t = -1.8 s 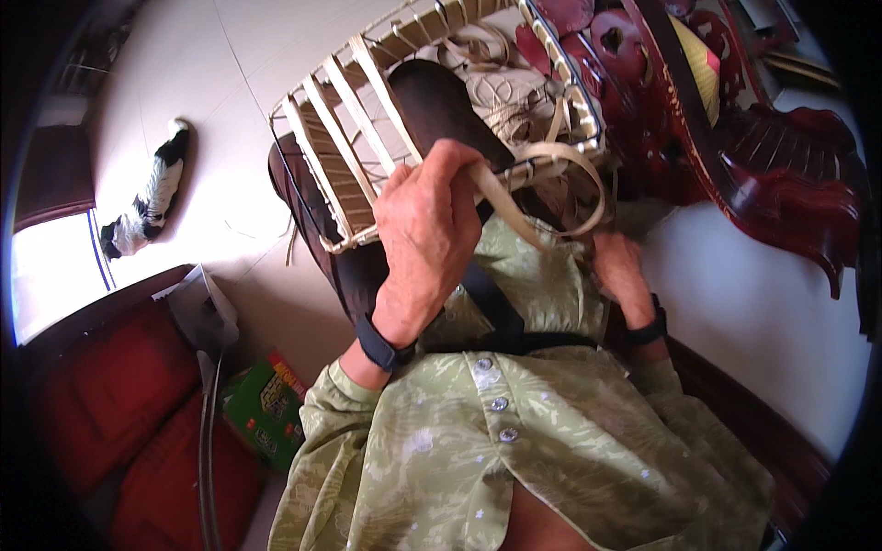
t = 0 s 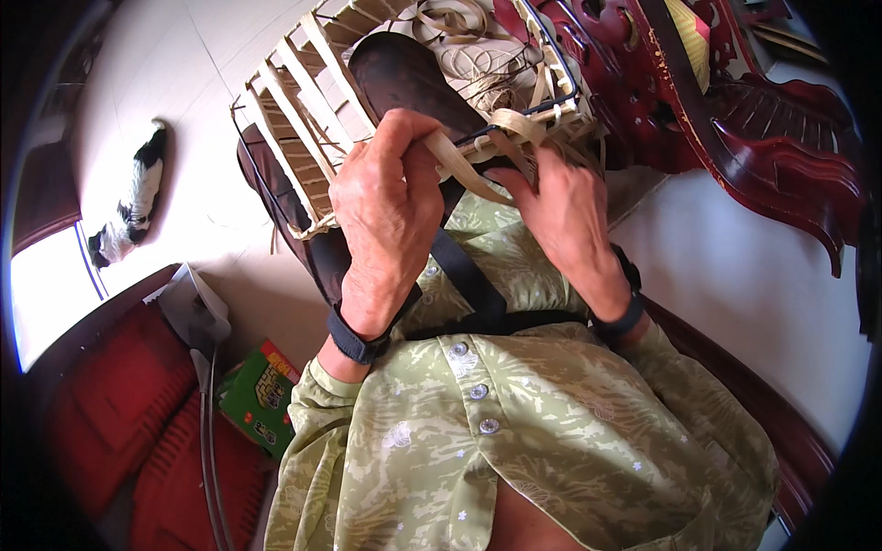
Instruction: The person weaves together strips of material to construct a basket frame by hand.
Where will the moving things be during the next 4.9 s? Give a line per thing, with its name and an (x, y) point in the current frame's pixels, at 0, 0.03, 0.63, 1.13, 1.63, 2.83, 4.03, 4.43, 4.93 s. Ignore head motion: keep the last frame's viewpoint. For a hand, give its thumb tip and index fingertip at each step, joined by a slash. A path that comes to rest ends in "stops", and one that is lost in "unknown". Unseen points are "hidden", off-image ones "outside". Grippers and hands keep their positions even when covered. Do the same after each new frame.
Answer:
wire basket frame with woven strips: (407, 94) (406, 95) (398, 88) (402, 92) (401, 89) (413, 84) (403, 82) (396, 85) (383, 85)
long flat beige weaving strip: (466, 174) (465, 174) (470, 170) (457, 164) (474, 171) (461, 166) (446, 169) (473, 179) (473, 164)
left hand: (415, 146)/(430, 132) (415, 147)/(429, 132) (404, 129)/(422, 115) (407, 133)/(424, 122) (407, 128)/(426, 116) (398, 122)/(420, 109) (409, 137)/(428, 129) (417, 141)/(430, 131) (421, 132)/(422, 113)
right hand: (507, 173)/(525, 175) (503, 166)/(524, 170) (576, 204)/(582, 203) (477, 155)/(496, 130) (581, 187)/(586, 189) (548, 178)/(545, 171) (446, 179)/(469, 175) (628, 207)/(631, 204) (464, 124)/(439, 112)

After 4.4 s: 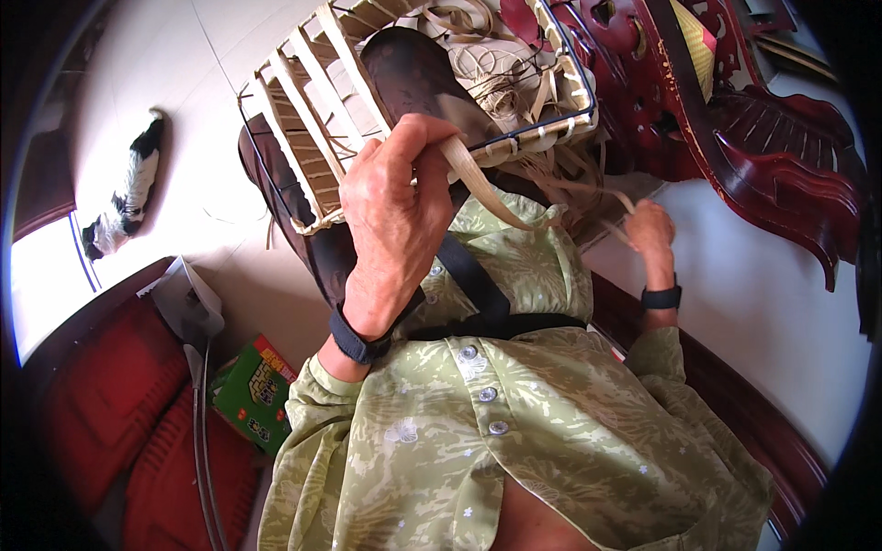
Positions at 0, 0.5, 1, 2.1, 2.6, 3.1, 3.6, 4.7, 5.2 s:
wire basket frame with woven strips: (413, 94) (403, 94) (401, 130) (411, 132) (427, 133) (424, 128) (423, 128) (419, 134) (416, 136)
long flat beige weaving strip: (480, 187) (490, 181) (508, 202) (507, 149) (502, 113) (540, 166) (525, 201) (504, 243) (542, 296)
left hand: (432, 153)/(447, 143) (437, 144)/(440, 125) (475, 237)/(462, 190) (476, 231)/(481, 212) (468, 236)/(482, 206) (468, 225)/(471, 210) (459, 220)/(463, 203) (462, 232)/(475, 209) (470, 208)/(477, 198)
right hand: (628, 218)/(631, 215) (484, 140)/(461, 129) (485, 166)/(495, 183) (533, 114)/(500, 104) outside (516, 247)/(505, 213) (515, 233)/(512, 266) (508, 272)/(526, 258) (584, 412)/(567, 399)

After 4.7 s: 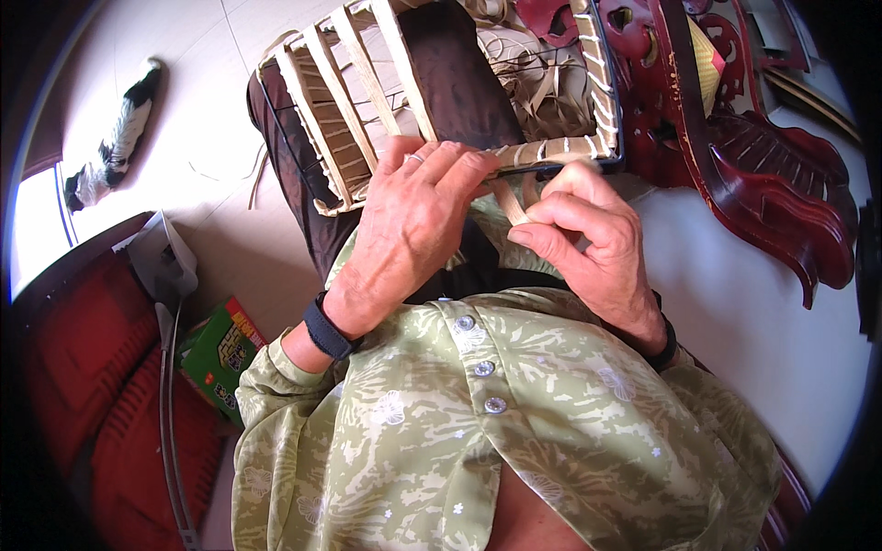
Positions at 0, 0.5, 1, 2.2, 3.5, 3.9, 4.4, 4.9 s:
wire basket frame with woven strips: (438, 90) (437, 89) (455, 53) (462, 64) (475, 77) stops
long flat beige weaving strip: (510, 204) (548, 255) (520, 167) (521, 178) (504, 160) (500, 167) stops
left hand: (466, 191)/(484, 169) (478, 168)/(488, 157) (482, 87)/(504, 81) (487, 116)/(501, 108) (486, 121)/(500, 113) (484, 123)/(499, 117) (488, 120)/(505, 117) (482, 118)/(499, 112)
right hand: (512, 232)/(531, 220) (589, 372)/(567, 361) (507, 148)/(513, 123) (549, 184)/(559, 174) (512, 171)/(525, 160) (510, 172)/(529, 157) (537, 185)/(536, 180) (568, 196)/(563, 189)

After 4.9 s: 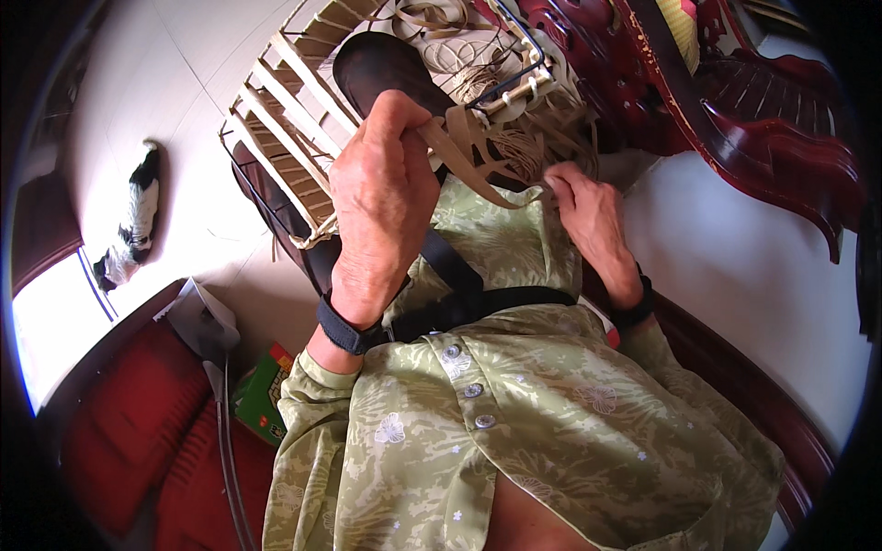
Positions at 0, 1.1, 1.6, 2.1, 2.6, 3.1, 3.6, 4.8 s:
long flat beige weaving strip: (466, 171) (533, 99) (457, 190) (452, 179) (459, 174) (458, 183) (460, 184) (443, 168)
left hand: (408, 132)/(419, 121) (409, 143)/(422, 134) (408, 146)/(416, 137) (402, 147)/(412, 141) (403, 144)/(411, 135) (403, 144)/(412, 133) (403, 150)/(415, 138) (394, 148)/(410, 137)
right hand: (557, 180)/(551, 174) (618, 124)/(609, 109) (528, 95)/(520, 85) (470, 156)/(497, 153) (552, 197)/(555, 197) (526, 196)/(529, 194) (512, 179)/(512, 164) (528, 190)/(537, 190)

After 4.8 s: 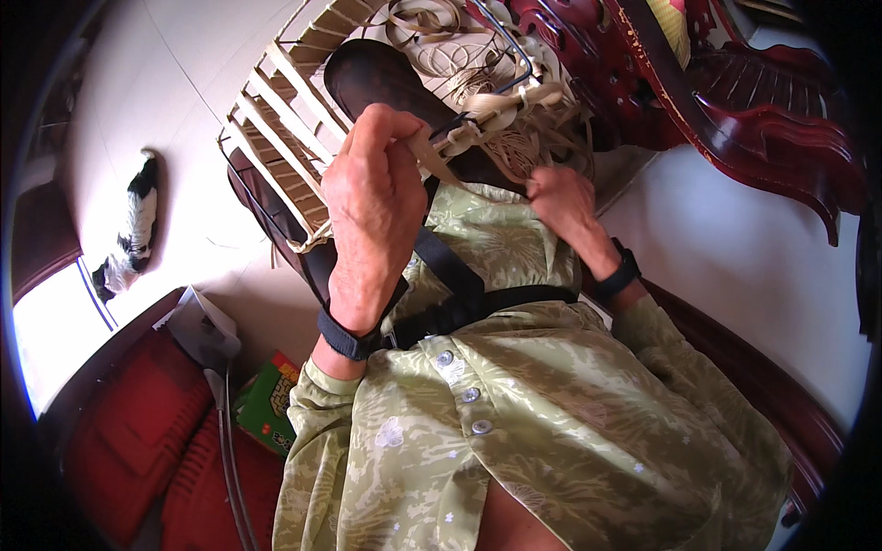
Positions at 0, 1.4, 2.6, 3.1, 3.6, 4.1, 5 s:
long flat beige weaving strip: (441, 165) (446, 185) (442, 173) (440, 166) (453, 170) stops
right hand: (526, 186)/(535, 186) (467, 167)/(471, 167) (483, 185)/(474, 166) (471, 161)/(487, 150) (561, 200)/(565, 201) (491, 169)/(488, 159) (524, 176)/(518, 166)

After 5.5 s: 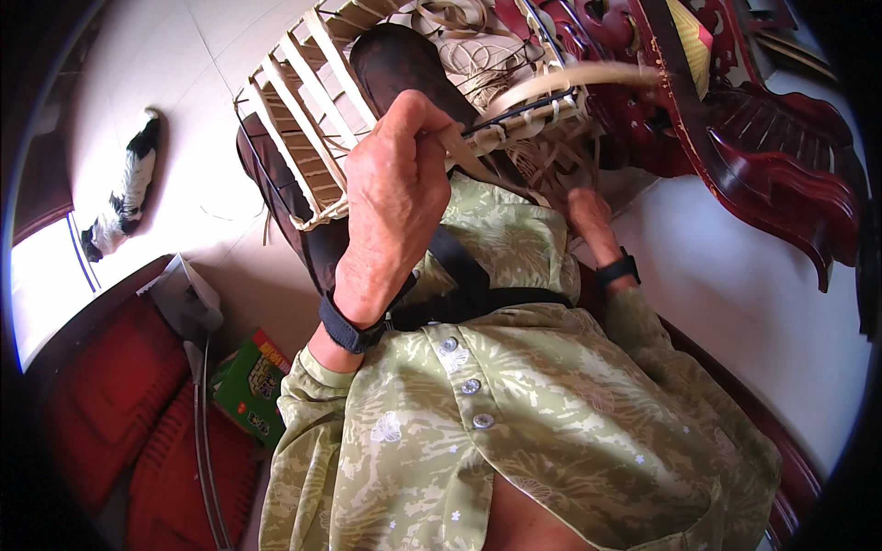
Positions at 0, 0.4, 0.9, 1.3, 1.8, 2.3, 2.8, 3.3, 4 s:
wire basket frame with woven strips: (404, 90) (408, 88) (403, 93) (393, 110) (392, 125) (431, 108) (405, 163) (404, 176) (417, 175)
long flat beige weaving strip: (475, 165) (467, 166) (480, 187) (500, 226) (496, 197) (524, 211) (509, 184) (463, 154) (470, 167)
left hand: (425, 136)/(440, 127) (426, 135)/(440, 127) (429, 143)/(437, 134) (450, 214)/(465, 203) (483, 230)/(481, 215) (436, 6)/outside (404, 61)/(416, 43) (414, 100)/(394, 44) (424, 94)/(428, 75)
right hand: (558, 201)/(565, 202) (506, 170)/(510, 161) (594, 201)/(601, 200) (489, 249)/(499, 210) (509, 192)/(532, 189) (530, 198)/(547, 192) (494, 94)/(509, 64) (407, 14)/outside (416, 25)/(418, 13)

